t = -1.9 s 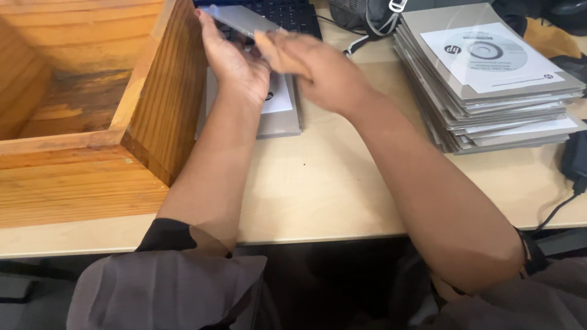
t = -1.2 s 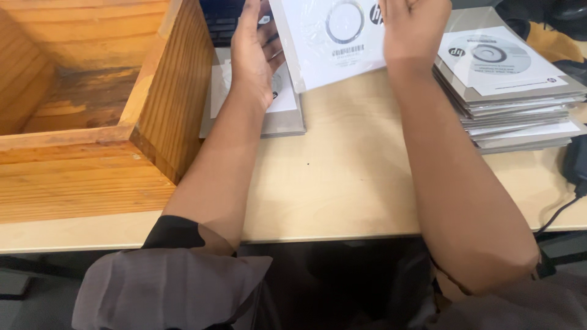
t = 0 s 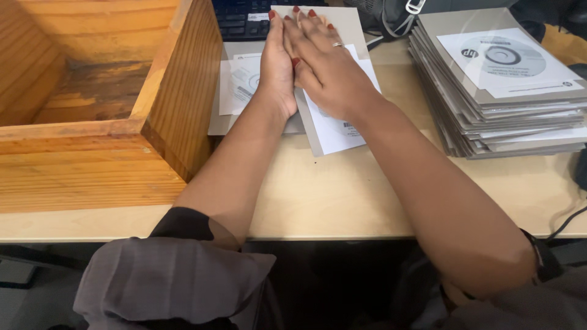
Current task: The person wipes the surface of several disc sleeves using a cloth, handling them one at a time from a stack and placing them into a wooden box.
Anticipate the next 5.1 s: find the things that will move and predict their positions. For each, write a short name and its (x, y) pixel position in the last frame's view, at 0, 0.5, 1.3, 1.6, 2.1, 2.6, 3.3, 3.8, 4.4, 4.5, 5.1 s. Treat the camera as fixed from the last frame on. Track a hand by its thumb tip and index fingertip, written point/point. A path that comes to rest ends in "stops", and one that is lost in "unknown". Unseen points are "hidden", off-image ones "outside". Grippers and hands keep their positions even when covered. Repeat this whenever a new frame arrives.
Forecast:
grey HP disc sleeve: (330, 81) (339, 83) (331, 84) (295, 53) (292, 46) (337, 20) (316, 20) (316, 45) (284, 89) (279, 88) (267, 89)
orange cloth: (310, 37) (335, 37) (302, 54) (286, 62) (345, 46) (372, 44) (367, 44) (371, 79) (353, 109) (352, 109) (348, 108)
left hand: (272, 12)/(316, 14) (283, 11)/(321, 20) (270, 9)/(318, 14) (223, 20)/(267, 12) (218, 15)/(253, 4) (308, 17)/(316, 16) (285, 8)/(287, 8) (289, 43)/(265, 11) (314, 63)/(311, 40) (318, 69)/(320, 55) (310, 87)/(311, 83)
right hand: (303, 65)/(293, 19) (343, 38)/(345, 7) (301, 66)/(281, 29) (287, 74)/(267, 37) (348, 32)/(353, 52) (384, 5)/(382, 33) (379, 6)/(374, 25) (349, 55)/(345, 61) (319, 94)/(321, 101) (321, 93)/(320, 100) (337, 119)/(332, 108)

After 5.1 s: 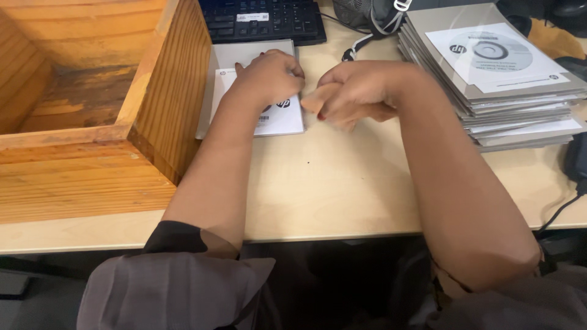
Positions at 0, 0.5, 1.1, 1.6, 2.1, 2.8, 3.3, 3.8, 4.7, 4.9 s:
grey HP disc sleeve: (490, 50) (490, 50) (490, 50) (490, 50) (482, 47) (465, 45) (301, 32) (345, 76) (341, 80) (340, 81)
orange cloth: (338, 106) (314, 105) (338, 110) (448, 58) (468, 70) (444, 56) (288, 64) (320, 50) (369, 27) (353, 41)
left hand: (298, 86)/(300, 82) (297, 82)/(298, 68) (298, 74)/(299, 62) (300, 75)/(299, 63) (308, 79)/(304, 63) (311, 29)/(315, 38) (276, 20)/(294, 31) (303, 26)/(318, 37) (279, 16)/(304, 30) (278, 16)/(303, 27)
right hand: (327, 118)/(321, 107) (304, 144)/(310, 124) (301, 100)/(325, 107) (390, 43)/(392, 19) (410, 54)/(421, 40) (393, 18)/(388, 8) (290, 60)/(291, 54) unknown

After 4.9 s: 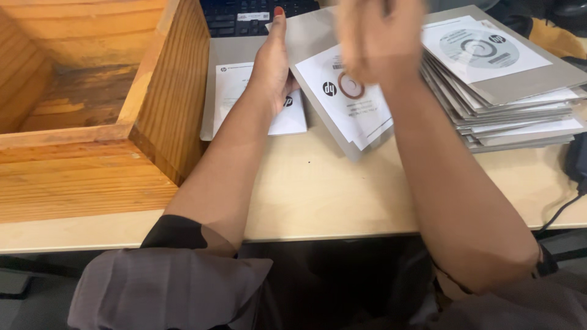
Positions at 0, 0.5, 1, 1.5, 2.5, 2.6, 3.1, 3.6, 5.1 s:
grey HP disc sleeve: (341, 81) (341, 83) (341, 86) (342, 86) (345, 87) (342, 86) (344, 87) (340, 87) (329, 63)
orange cloth: (354, 41) (304, 58) (319, 39) (311, 44) (341, 41) (332, 38) (311, 56) (321, 38) (282, 45)
left hand: (279, 16)/(304, 27) (278, 16)/(304, 25) (288, 15)/(305, 31) (285, 12)/(305, 28) (318, 22)/(309, 42) (308, 15)/(312, 36) (281, 13)/(305, 21) (275, 11)/(307, 26) (242, 6)/(279, 9)
right hand: (369, 4)/(371, 4) (314, 54)/(298, 20) (325, 36)/(318, 2) (315, 41)/(311, 4) (345, 22)/outside (336, 25)/outside (309, 40)/(300, 19) (324, 34)/(320, 10) (286, 62)/(277, 16)

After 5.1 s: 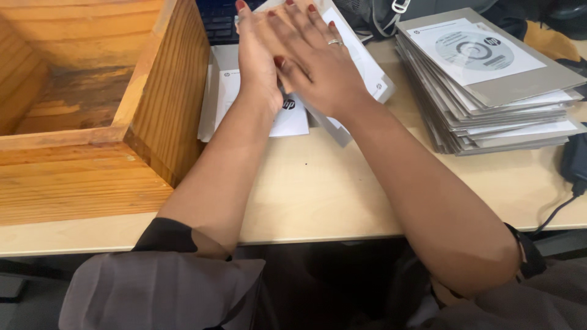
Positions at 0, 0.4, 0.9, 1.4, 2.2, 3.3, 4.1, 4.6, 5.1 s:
grey HP disc sleeve: (326, 64) (323, 51) (303, 44) (314, 50) (310, 51) (283, 32) (287, 36) (276, 27) (261, 10)
orange cloth: (280, 46) (282, 37) (271, 38) (281, 30) (328, 33) (295, 37) (323, 36) (290, 38) (296, 23)
left hand: (239, 8)/(277, 11) (255, 18)/(285, 17) (234, 20)/(275, 17) (245, 16)/(280, 20) (258, 13)/(278, 15) (215, 15)/(239, 14) (223, 10)/(246, 9) (206, 20)/(230, 15) (214, 1)/(244, 1)
right hand: (283, 63)/(274, 17) (290, 62)/(281, 16) (278, 76)/(265, 39) (283, 78)/(259, 36) (320, 47)/(329, 16) (301, 55)/(297, 23) (329, 38)/(328, 9) (295, 57)/(291, 24) (315, 41)/(302, 14)

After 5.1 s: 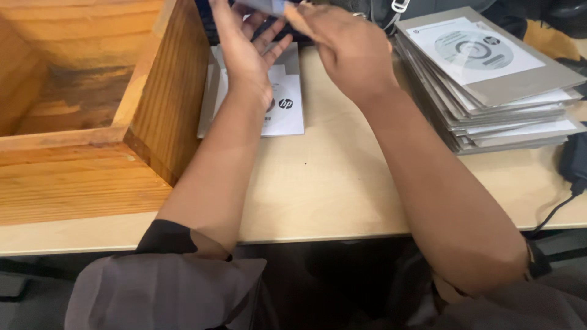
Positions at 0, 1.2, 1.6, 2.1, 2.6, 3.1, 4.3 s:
grey HP disc sleeve: (261, 6) (329, 64) (330, 65) (331, 91) (328, 89) (326, 89) (313, 93)
orange cloth: (297, 18) (353, 54) (335, 61) (307, 71) (314, 55) (302, 51) (292, 59)
left hand: outside (280, 15)/(299, 21) (292, 12)/(314, 29) (281, 14)/(300, 34) (287, 26)/(294, 31) (276, 26)/(293, 28) (252, 14)/(289, 22)
right hand: (317, 37)/(303, 9) (352, 39)/(353, 54) (330, 34)/(329, 32) (312, 41)/(299, 33) (322, 41)/(312, 35) (311, 48)/(301, 25) (281, 69)/(273, 35)

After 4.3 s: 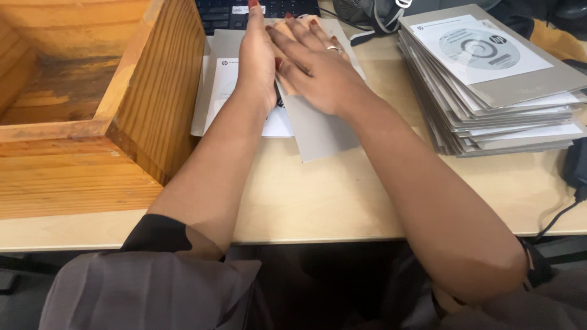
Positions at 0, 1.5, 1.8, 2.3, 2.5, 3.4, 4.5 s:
grey HP disc sleeve: (314, 92) (287, 67) (284, 67) (288, 67) (285, 69) (269, 38) (259, 10)
orange cloth: (293, 55) (283, 67) (298, 56) (282, 65) (299, 60) (280, 67) (285, 24)
left hand: (252, 7)/(290, 18) (222, 23)/(252, 17) (218, 20)/(245, 15) (222, 21)/(252, 14) (220, 20)/(246, 13) (198, 26)/(230, 6) (199, 6)/(213, 7)
right hand: (281, 65)/(274, 30) (280, 76)/(261, 43) (300, 64)/(295, 33) (279, 76)/(262, 42) (302, 66)/(290, 35) (275, 82)/(263, 70) (314, 47)/(290, 9)

